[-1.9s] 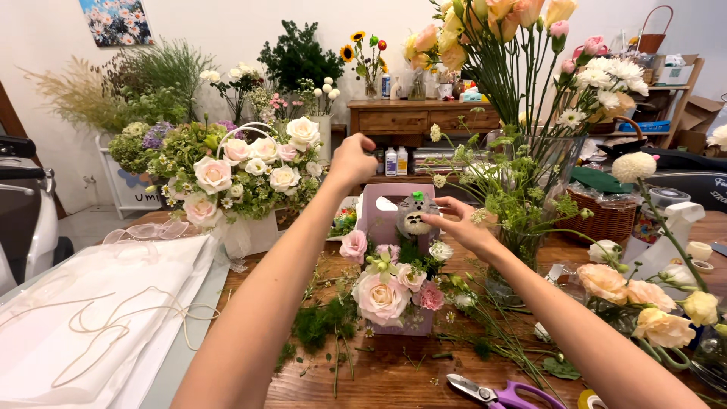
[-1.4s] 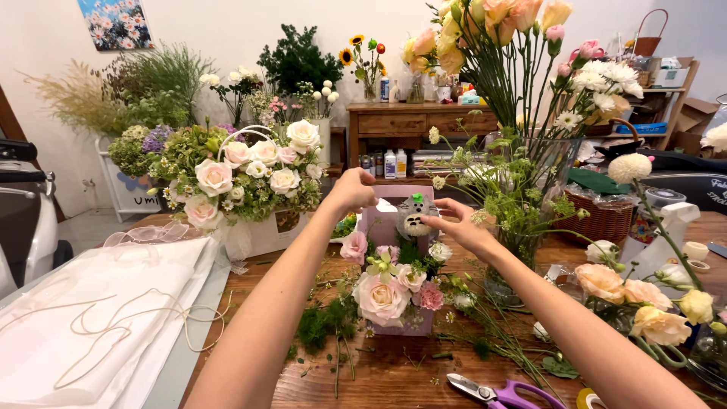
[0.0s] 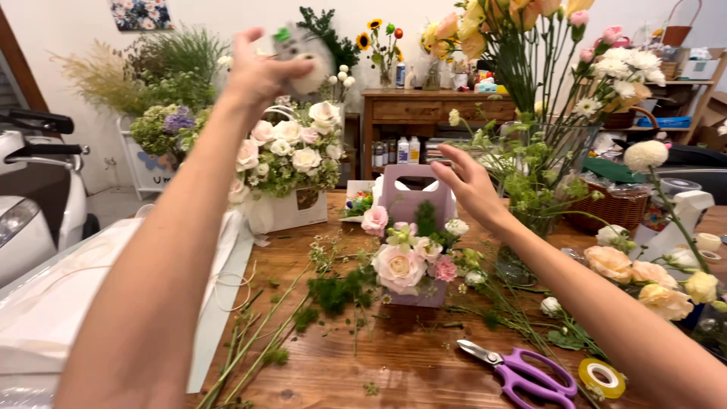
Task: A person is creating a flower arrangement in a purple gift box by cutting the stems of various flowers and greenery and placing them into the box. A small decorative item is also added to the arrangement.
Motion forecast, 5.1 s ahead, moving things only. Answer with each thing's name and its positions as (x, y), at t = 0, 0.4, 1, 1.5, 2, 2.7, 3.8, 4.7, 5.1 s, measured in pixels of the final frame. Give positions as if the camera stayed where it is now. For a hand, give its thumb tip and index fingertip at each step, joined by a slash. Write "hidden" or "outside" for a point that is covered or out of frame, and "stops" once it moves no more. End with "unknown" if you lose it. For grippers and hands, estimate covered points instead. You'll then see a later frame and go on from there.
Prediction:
grey Totoro plush on a stick: (300, 59) (249, 239) (238, 280) stops
purple-handled scissors: (513, 369) (513, 369) (513, 369) (514, 376) (416, 342) (327, 313) (358, 331) (416, 352) (416, 351)
small chamomile sprig: (324, 252) (324, 252) (324, 252) (325, 229) (330, 220) (324, 223) (319, 228) (313, 261) (317, 265)
long green chamomile stem: (259, 332) (259, 332) (259, 332) (284, 283) (282, 268) (276, 290) (229, 391) stops
left hand: (313, 70)/(267, 33) (251, 254)/(244, 209) (307, 268)/(288, 273) (298, 251)/(305, 251) (308, 224)/(307, 233) (308, 239)/(308, 245) (317, 256)/(321, 261) (333, 287)/(341, 287) (338, 291)/(345, 289)
right hand: (434, 166)/(436, 145) (306, 262)/(300, 261) (405, 328)/(399, 331) (532, 402)/(524, 361) (413, 349)/(405, 336) (303, 311)/(320, 315) (341, 340)/(355, 331) (406, 371)/(414, 342) (414, 369)/(415, 341)

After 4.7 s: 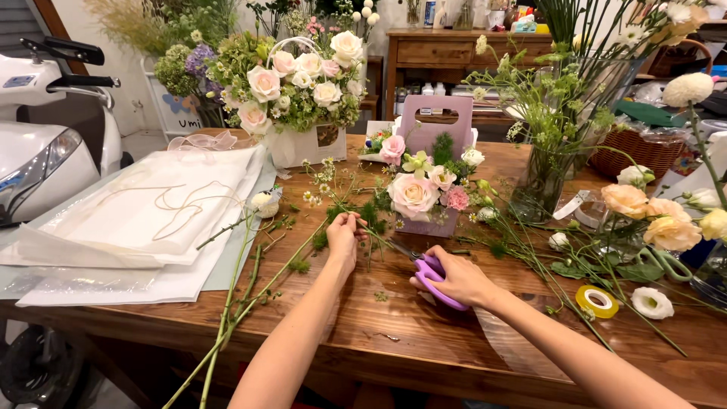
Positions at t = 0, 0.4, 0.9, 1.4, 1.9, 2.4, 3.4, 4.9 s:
purple-handled scissors: (425, 269) (425, 268) (432, 270) (432, 265) (424, 262) (427, 262) (418, 261) (489, 267)
small chamomile sprig: (333, 191) (337, 196) (342, 197) (349, 202) (346, 200) (347, 206) (334, 219) (350, 178)
left hand: (351, 215)/(359, 215) (356, 220)/(362, 219) (361, 224)/(366, 224) (376, 225)/(375, 229) (376, 226)/(374, 232) (376, 227)/(375, 232) (378, 230)/(381, 229) (363, 209)/(363, 208)
right hand: (414, 282)/(424, 261) (421, 280)/(424, 260) (431, 284)/(430, 261) (430, 283)/(433, 258) (422, 278)/(426, 255) (426, 278)/(427, 256) (409, 273)/(415, 252) (440, 253)/(453, 251)

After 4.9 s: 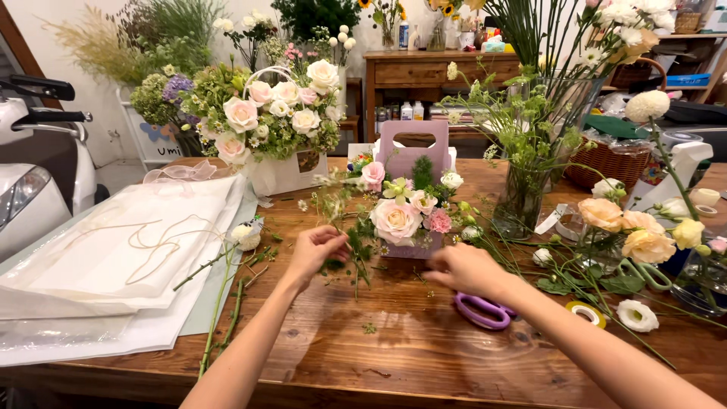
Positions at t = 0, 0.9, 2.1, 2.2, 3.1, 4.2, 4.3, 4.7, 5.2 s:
small chamomile sprig: (331, 207) (386, 201) (420, 185) (422, 185) (439, 165) (395, 94) (391, 103) (393, 158) (394, 177)
left hand: (346, 238)/(346, 237) (371, 204)/(371, 181) (411, 169)/(424, 156) (417, 169)/(420, 160) (379, 167)/(397, 147) (390, 105)/(394, 100) (388, 120)/(390, 114) (388, 151)/(391, 148) (383, 177)/(387, 175)
right hand: (426, 279)/(438, 275) (400, 252)/(397, 252) (422, 235)/(421, 238) (425, 235)/(424, 236) (437, 220)/(436, 220) (398, 135)/(396, 131) (393, 141)/(390, 138) (397, 184)/(394, 179) (399, 194)/(397, 195)

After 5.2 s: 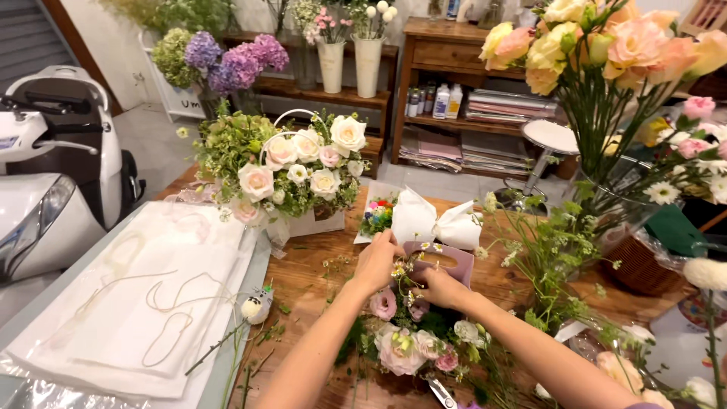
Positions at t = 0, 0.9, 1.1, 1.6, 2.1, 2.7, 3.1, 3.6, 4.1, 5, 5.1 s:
left hand: (395, 266)/(399, 264) (396, 275)/(404, 272) (396, 276)/(403, 270) (408, 271)/(410, 271) (405, 272)/(409, 270) (405, 275)/(407, 275) (391, 291)/(398, 297) (389, 295)/(394, 296) (395, 285)/(394, 282) stops

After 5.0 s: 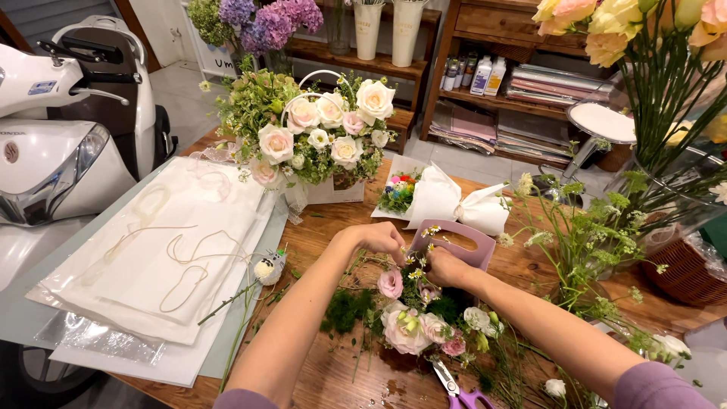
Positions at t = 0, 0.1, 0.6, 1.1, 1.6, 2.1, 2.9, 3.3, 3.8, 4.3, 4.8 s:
small chamomile sprig: (420, 256) (419, 255) (418, 258) (427, 256) (429, 253) (430, 254) (422, 284) (424, 292) (434, 283) (432, 274) (432, 274)
left hand: (404, 264)/(405, 258) (403, 263)/(404, 257) (406, 265)/(406, 258) (412, 262)/(408, 259) (401, 236)/(399, 235) (423, 233)/(424, 228) (400, 260)/(401, 254) (372, 311)/(373, 308) (415, 278)/(421, 272) (535, 345)/(539, 334) (564, 285)/(569, 270)
right hand: (425, 275)/(429, 271) (426, 276)/(428, 272) (425, 280)/(429, 272) (420, 282)/(424, 272) (454, 257)/(449, 242) (448, 246)/(442, 240) (451, 303)/(447, 296) (488, 369)/(482, 360) (513, 401)/(509, 395) outside outside/(574, 406)

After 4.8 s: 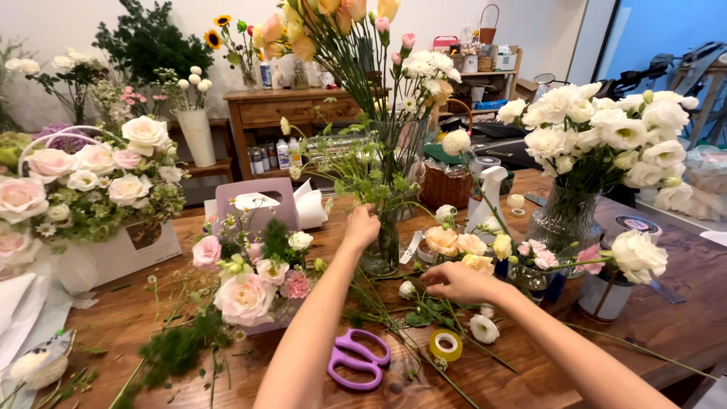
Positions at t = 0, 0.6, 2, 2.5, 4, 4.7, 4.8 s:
green lace flower stem: (373, 182) (384, 187) (423, 72) (415, 192) (496, 231) (455, 221) (455, 220)
left hand: (375, 217)/(375, 208) (376, 200)/(378, 200) (416, 93)/(421, 93) (405, 232)/(406, 226) (417, 270)/(415, 267) (446, 250)/(443, 246) (430, 242)/(431, 244)
right hand: (428, 291)/(420, 285) (404, 226)/(393, 216) (401, 171)/(395, 163) (392, 256)/(392, 250) (546, 212)/(539, 210) (460, 226)/(459, 246) (462, 221)/(460, 258)

